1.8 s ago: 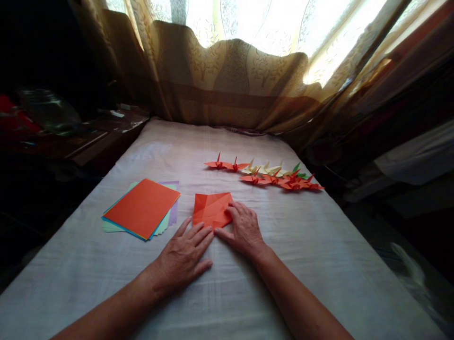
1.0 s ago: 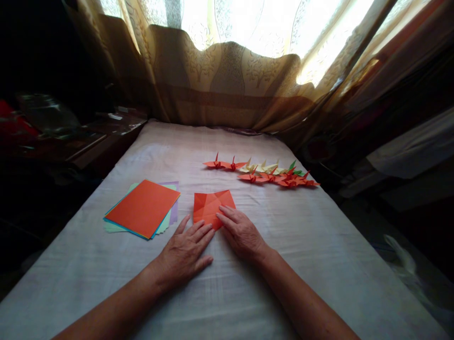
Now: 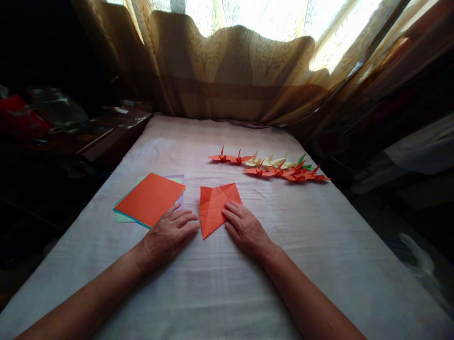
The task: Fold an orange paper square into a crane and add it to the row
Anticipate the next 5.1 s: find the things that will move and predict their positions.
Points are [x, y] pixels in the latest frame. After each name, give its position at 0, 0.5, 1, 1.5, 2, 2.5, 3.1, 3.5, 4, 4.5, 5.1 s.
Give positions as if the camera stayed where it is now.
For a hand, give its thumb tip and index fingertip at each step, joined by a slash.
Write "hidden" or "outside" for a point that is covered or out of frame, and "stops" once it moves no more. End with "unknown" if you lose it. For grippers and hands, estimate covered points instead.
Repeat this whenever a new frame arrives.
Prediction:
left hand: [191, 231]/[199, 230] [196, 203]/[200, 205] [210, 227]/[210, 228] [211, 225]/[217, 222] [202, 224]/[208, 213] [216, 228]/[216, 216] [208, 235]/[213, 209] [206, 228]/[211, 217] [210, 203]/[207, 202] [226, 230]/[231, 221] [225, 231]/[231, 221]
right hand: [226, 224]/[221, 213] [226, 223]/[224, 214] [232, 225]/[236, 208] [235, 219]/[227, 211] [243, 208]/[238, 200] [230, 229]/[227, 223] [241, 222]/[237, 221] [238, 223]/[238, 226] [241, 221]/[242, 227] [241, 220]/[242, 223] [246, 221]/[243, 225]

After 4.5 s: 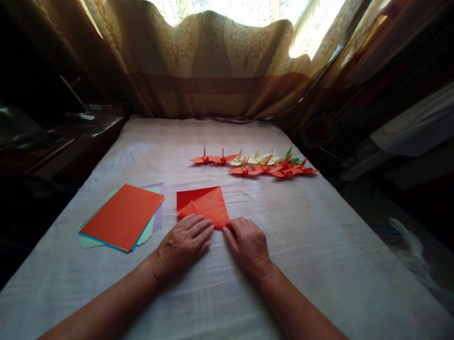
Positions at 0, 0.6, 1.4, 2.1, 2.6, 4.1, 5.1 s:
orange origami paper sheet: [204, 206] [204, 206] [204, 207] [203, 205] [204, 206] [213, 208] [217, 209]
left hand: [209, 242]/[216, 229] [208, 242]/[215, 229] [208, 242]/[214, 229] [208, 241]/[214, 228] [212, 245]/[217, 230] [206, 237]/[210, 222] [201, 234]/[209, 228]
right hand: [227, 226]/[227, 229] [232, 227]/[229, 232] [231, 228]/[229, 232] [221, 237]/[215, 230] [235, 243]/[228, 232] [240, 205]/[229, 200] [231, 212]/[233, 215]

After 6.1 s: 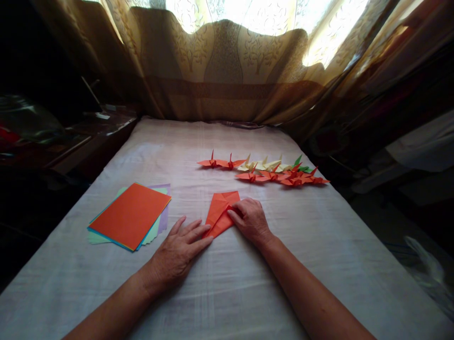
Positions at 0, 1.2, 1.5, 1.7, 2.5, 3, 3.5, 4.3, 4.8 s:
left hand: [193, 247]/[214, 240] [216, 263]/[220, 235] [215, 264]/[219, 236] [214, 265]/[219, 234] [213, 265]/[219, 234] [190, 276]/[201, 251] [215, 271]/[219, 236] [217, 263]/[220, 237] [203, 205]/[214, 199]
right hand: [229, 209]/[233, 213] [230, 208]/[230, 203] [229, 209]/[225, 206] [222, 218]/[223, 203] [222, 233]/[216, 213] [220, 235]/[217, 213] [217, 245]/[214, 219] [237, 222]/[234, 208] [230, 209]/[228, 197]

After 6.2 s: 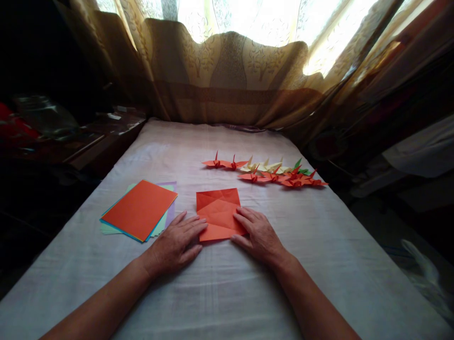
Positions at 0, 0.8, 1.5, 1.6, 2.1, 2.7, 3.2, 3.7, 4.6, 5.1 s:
left hand: [197, 248]/[208, 229] [198, 231]/[199, 219] [197, 229]/[203, 215] [196, 228]/[203, 215] [193, 233]/[203, 228] [192, 218]/[192, 216] [223, 238]/[223, 214] [224, 242]/[221, 216] [208, 252]/[212, 223] [198, 247]/[198, 224]
right hand: [231, 236]/[232, 217] [233, 235]/[228, 220] [239, 233]/[229, 218] [239, 232]/[230, 217] [234, 236]/[225, 229] [233, 215]/[232, 219] [230, 205]/[232, 199] [233, 207]/[231, 199] [214, 247]/[212, 220] [234, 219]/[228, 211]

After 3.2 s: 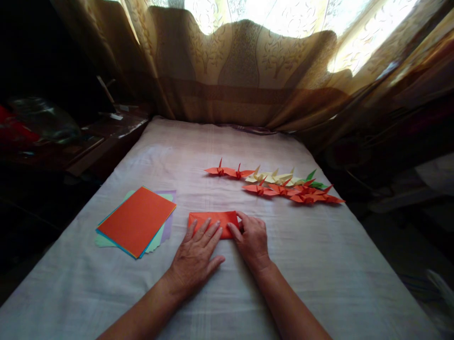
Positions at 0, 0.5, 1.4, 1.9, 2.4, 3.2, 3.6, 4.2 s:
orange origami paper sheet: [214, 224] [214, 224] [214, 224] [212, 225] [217, 226] [227, 239] [212, 244] [208, 236]
left hand: [222, 257]/[223, 231] [223, 261]/[222, 231] [205, 271]/[211, 239] [195, 265]/[197, 239] [200, 251]/[199, 232] [205, 231]/[210, 232] [198, 244]/[206, 241] [199, 255]/[203, 253]
right hand: [232, 220]/[234, 212] [235, 224]/[233, 213] [212, 266]/[211, 236] [236, 237]/[229, 226] [237, 222]/[236, 223] [243, 241]/[240, 227] [228, 256]/[221, 253] [223, 242]/[219, 239]

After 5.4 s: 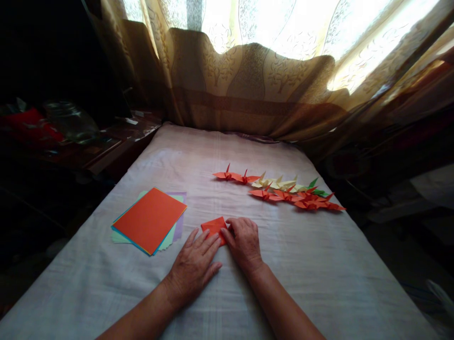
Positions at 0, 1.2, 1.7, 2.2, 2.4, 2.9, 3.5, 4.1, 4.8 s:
left hand: [221, 264]/[223, 242] [210, 245]/[214, 228] [209, 244]/[211, 225] [211, 244]/[212, 224] [211, 243]/[211, 224] [210, 243]/[211, 223] [212, 243]/[212, 224] [211, 244]/[211, 221] [208, 239]/[210, 223]
right hand: [225, 227]/[226, 224] [226, 232]/[221, 219] [224, 266]/[216, 241] [218, 245]/[216, 223] [214, 238]/[214, 217] [232, 274]/[226, 244] unknown

